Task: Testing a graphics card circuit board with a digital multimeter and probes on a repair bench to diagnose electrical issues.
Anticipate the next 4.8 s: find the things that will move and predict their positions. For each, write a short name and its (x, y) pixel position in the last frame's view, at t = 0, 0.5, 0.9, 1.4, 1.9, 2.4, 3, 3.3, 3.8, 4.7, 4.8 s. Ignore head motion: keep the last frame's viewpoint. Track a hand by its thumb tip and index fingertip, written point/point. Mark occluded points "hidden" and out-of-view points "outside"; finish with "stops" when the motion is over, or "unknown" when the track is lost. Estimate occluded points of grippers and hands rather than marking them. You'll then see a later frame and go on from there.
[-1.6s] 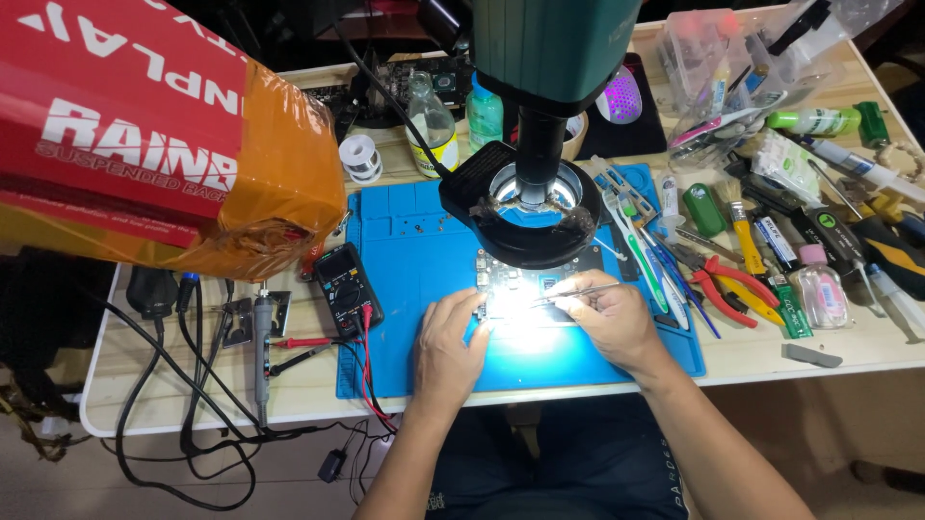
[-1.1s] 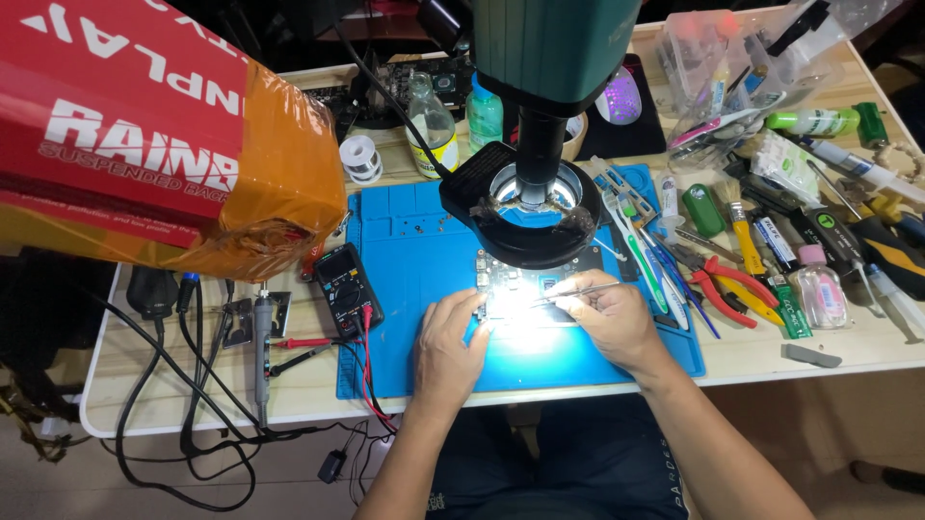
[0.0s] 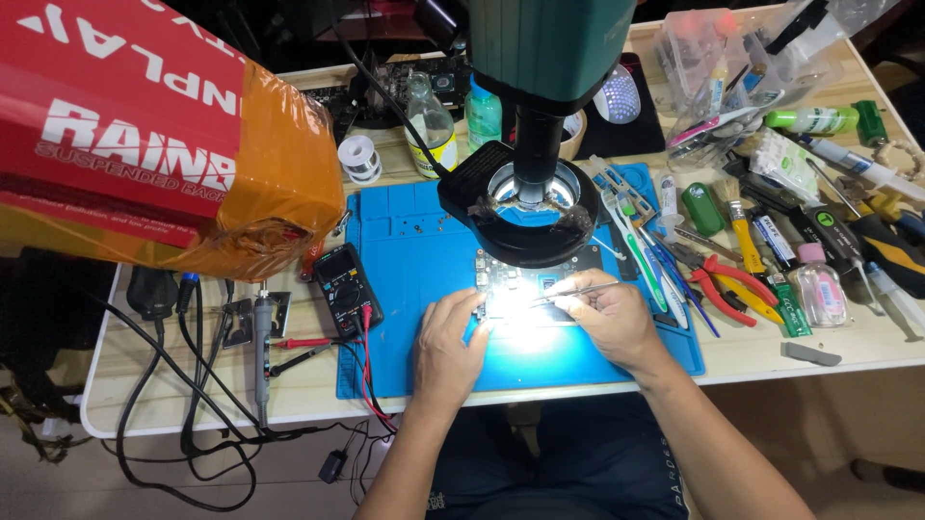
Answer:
left hand: (484, 325)/(486, 297) (484, 325)/(486, 297) (484, 326)/(486, 297) (484, 326)/(485, 297) (484, 325)/(485, 297) (484, 325)/(489, 300) (482, 327)/(495, 318) (486, 329)/(509, 321) (484, 330)/(485, 301) (486, 325)/(483, 290) (486, 324)/(485, 289)

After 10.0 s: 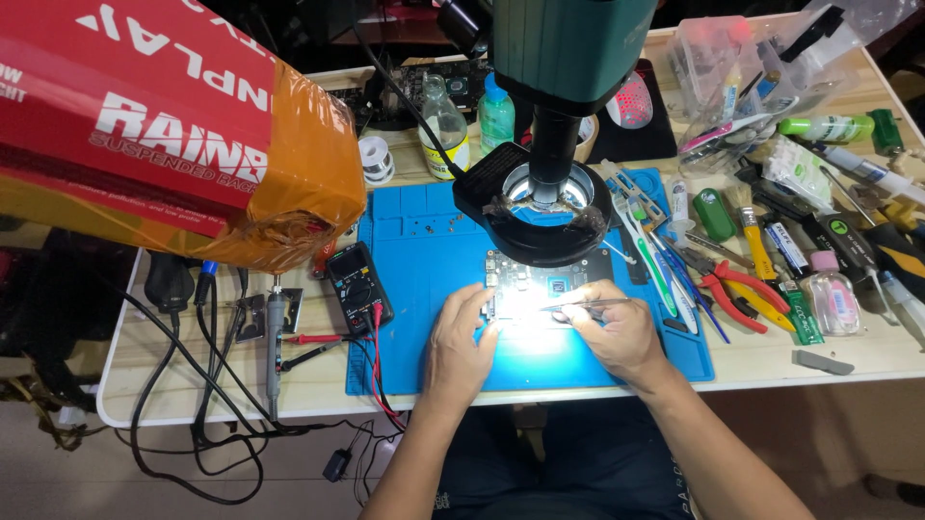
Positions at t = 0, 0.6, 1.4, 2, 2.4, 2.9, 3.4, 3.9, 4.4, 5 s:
metal tweezers: (587, 303) (588, 299) (587, 300) (586, 300) (588, 299) (588, 298) (591, 299) (589, 297) (586, 299) (650, 289)
left hand: (494, 325)/(493, 291) (494, 326)/(493, 291) (493, 324)/(493, 290) (494, 324)/(494, 290) (494, 324)/(494, 290) (492, 325)/(493, 292) (496, 325)/(496, 291) (501, 332)/(500, 309) (520, 353)/(523, 314) (521, 357)/(521, 317)
right hand: (568, 305)/(568, 297) (569, 301)/(566, 294) (569, 301)/(566, 294) (569, 300)/(567, 293) (569, 300)/(566, 295) (568, 297)/(566, 290) (568, 302)/(566, 293) (566, 297)/(565, 291) (567, 298)/(568, 289) (620, 286)/(616, 290)

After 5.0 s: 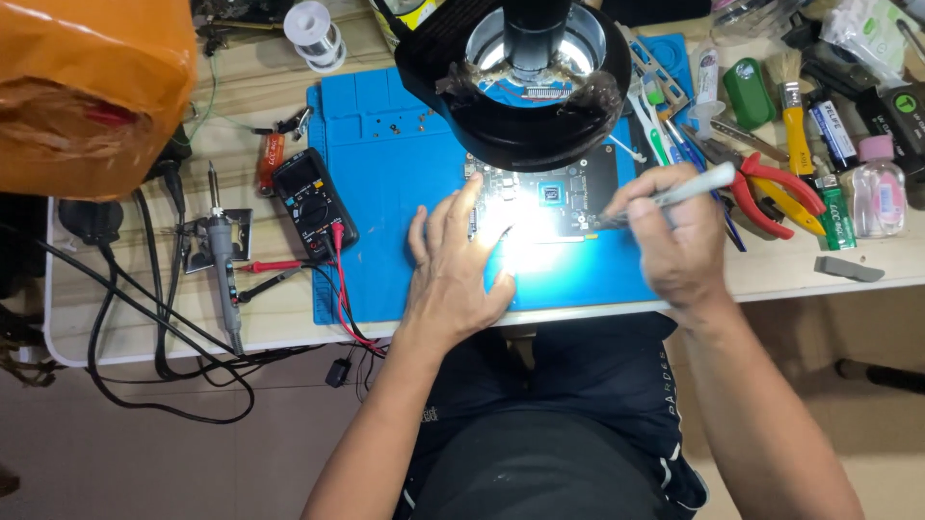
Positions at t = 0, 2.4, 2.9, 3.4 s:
metal tweezers: (665, 196) (612, 211) stops
left hand: (508, 280)/(509, 234) (489, 243)/(477, 234) (481, 245)/(473, 236) (407, 301)/(409, 289)

